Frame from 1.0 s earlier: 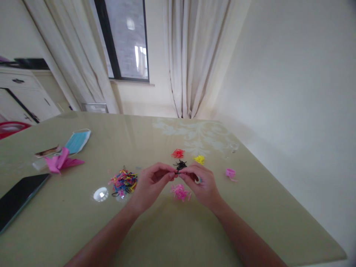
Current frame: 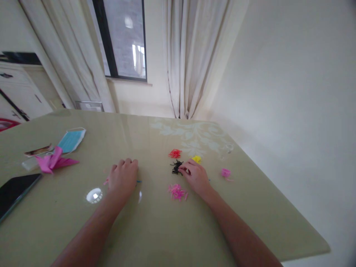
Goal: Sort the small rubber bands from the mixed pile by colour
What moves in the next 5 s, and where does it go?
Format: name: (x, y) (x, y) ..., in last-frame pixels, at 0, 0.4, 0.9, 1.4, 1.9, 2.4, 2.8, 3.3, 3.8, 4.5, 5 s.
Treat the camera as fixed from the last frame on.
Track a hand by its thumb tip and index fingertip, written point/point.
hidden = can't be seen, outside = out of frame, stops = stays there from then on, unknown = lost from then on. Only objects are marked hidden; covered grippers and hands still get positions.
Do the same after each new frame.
blue rubber band: hidden hidden (171, 175) (174, 174) (176, 174) (195, 164) (204, 177) hidden hidden hidden hidden
left hand: (134, 168)/(135, 170) (150, 165)/(152, 167) (171, 175)/(171, 176) (172, 176)/(172, 178) (173, 177)/(172, 177) (144, 176)/(147, 174) (136, 177)/(140, 180) (164, 171)/(166, 170) (171, 176)/(170, 176) (173, 174)/(171, 177) (174, 179)/(173, 181)
right hand: (179, 169)/(178, 170) (179, 166)/(177, 166) (173, 174)/(171, 173) (177, 174)/(176, 176) (179, 175)/(178, 174) (198, 167)/(196, 167) (206, 177)/(205, 178) (174, 167)/(173, 164) (172, 174)/(171, 176) (175, 174)/(174, 175) (176, 175)/(175, 176)

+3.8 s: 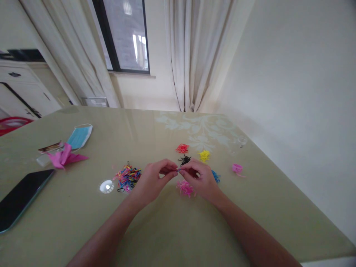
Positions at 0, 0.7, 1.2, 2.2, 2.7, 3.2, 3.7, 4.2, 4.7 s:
blue rubber band: (179, 170) (181, 169) (183, 172) (181, 171) (188, 164) (212, 169) hidden hidden hidden
black rubber band: hidden hidden hidden hidden hidden hidden hidden (161, 159) (179, 170)
left hand: (179, 173)/(179, 172) (182, 171)/(179, 173) (184, 176)/(182, 177) (183, 170)/(180, 173) (168, 159)/(167, 161) (144, 168)/(144, 169) (160, 163)/(160, 165) (163, 160)/(162, 159) (179, 172)/(180, 170)
right hand: (181, 171)/(179, 172) (184, 170)/(183, 171) (185, 171)/(184, 172) (184, 171)/(184, 176) (190, 163)/(189, 166) (212, 166)/(214, 171) (212, 162)/(219, 169) (182, 171)/(187, 178) (181, 172)/(179, 170)

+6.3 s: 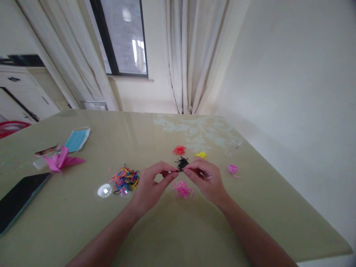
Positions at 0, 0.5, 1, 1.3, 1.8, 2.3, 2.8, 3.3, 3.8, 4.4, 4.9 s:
black rubber band: (181, 171) (187, 162) (182, 164) hidden hidden hidden hidden hidden hidden hidden hidden
yellow rubber band: hidden hidden hidden hidden (175, 171) (176, 172) (178, 171) (200, 153) (201, 155) hidden hidden
left hand: (176, 174)/(178, 172) (165, 164)/(166, 165) (150, 169)/(153, 172) (162, 165)/(162, 165) (176, 173)/(175, 172) (176, 171)/(174, 173) (173, 170)/(174, 172) (140, 167)/(140, 171) (140, 163)/(141, 169) (175, 171)/(177, 169) (177, 173)/(178, 171)
right hand: (185, 170)/(184, 173) (190, 162)/(189, 164) (184, 165)/(182, 164) (184, 166)/(181, 164) (178, 176)/(176, 170) (181, 172)/(179, 174) (182, 171)/(181, 173) (202, 150)/(201, 152) (202, 153)/(201, 154) (177, 173)/(177, 170) (181, 169)/(180, 173)

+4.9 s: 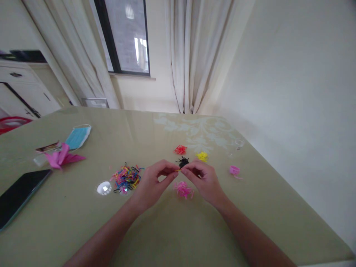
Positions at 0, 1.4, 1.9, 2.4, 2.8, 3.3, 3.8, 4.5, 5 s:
yellow rubber band: (180, 171) (179, 170) (204, 155) hidden hidden hidden hidden hidden hidden
blue rubber band: hidden hidden hidden hidden (180, 174) (182, 171) (180, 171) (198, 153) (212, 176)
left hand: (178, 173)/(180, 171) (174, 168)/(175, 172) (141, 167)/(146, 169) (170, 161)/(169, 157) (179, 172)/(175, 162) (179, 171)/(178, 167) (177, 169)/(176, 166) (159, 157)/(166, 156) (155, 175)/(154, 162)
right hand: (182, 169)/(182, 173) (184, 172)/(183, 175) (204, 152)/(205, 155) (203, 154)/(202, 156) (181, 175)/(180, 175) (184, 169)/(184, 172) (184, 171)/(182, 172) (203, 157)/(201, 157) (215, 176)/(212, 175)

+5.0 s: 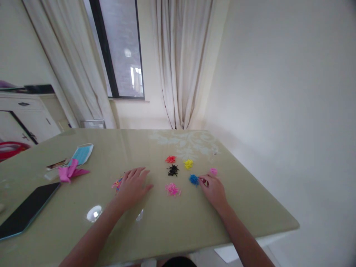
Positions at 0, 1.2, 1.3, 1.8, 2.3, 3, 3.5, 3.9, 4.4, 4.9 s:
black rubber band: hidden hidden hidden (164, 174) (164, 175) (165, 175) (166, 174) (165, 172) (172, 167) (176, 168)
left hand: (149, 182)/(149, 172) (141, 167)/(143, 166) (143, 169)/(147, 169) (163, 172)/(164, 174) (163, 174)/(165, 174) (165, 174)/(164, 174) (166, 176)/(166, 173) (163, 172)/(161, 171) (141, 162)/(142, 160) (140, 168)/(141, 170)
right hand: (200, 178)/(198, 179) (172, 160)/(174, 165) (169, 165)/(172, 171) (164, 174)/(164, 174) (165, 174)/(165, 174) (167, 175)/(166, 175) (168, 173)/(168, 174) (167, 171)/(169, 174) (173, 165)/(174, 168) (177, 165)/(177, 169)

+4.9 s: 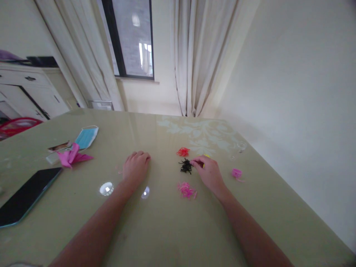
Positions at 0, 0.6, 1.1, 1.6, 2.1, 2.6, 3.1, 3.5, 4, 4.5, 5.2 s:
black rubber band: hidden hidden hidden hidden (178, 170) (178, 170) (180, 169) (180, 169) (188, 165) hidden hidden
red rubber band: hidden hidden hidden (158, 171) (158, 171) (158, 171) (158, 171) (158, 171) (158, 171) (171, 169) (179, 171)
left hand: (149, 158)/(150, 160) (150, 154)/(151, 156) (148, 153)/(151, 153) (150, 152)/(152, 151) (178, 171)/(178, 168) (177, 170)/(178, 169) (176, 169)/(177, 170) (177, 168)/(176, 171) (157, 161)/(159, 161) (170, 168)/(171, 170) (177, 171)/(179, 172)
right hand: (191, 160)/(191, 164) (188, 163)/(187, 164) (188, 164)/(185, 164) (186, 164)/(183, 165) (179, 173)/(177, 170) (182, 171)/(178, 169) (183, 170)/(180, 169) (184, 170)/(181, 171) (189, 164)/(187, 164) (184, 167)/(181, 165) (182, 170)/(180, 174)

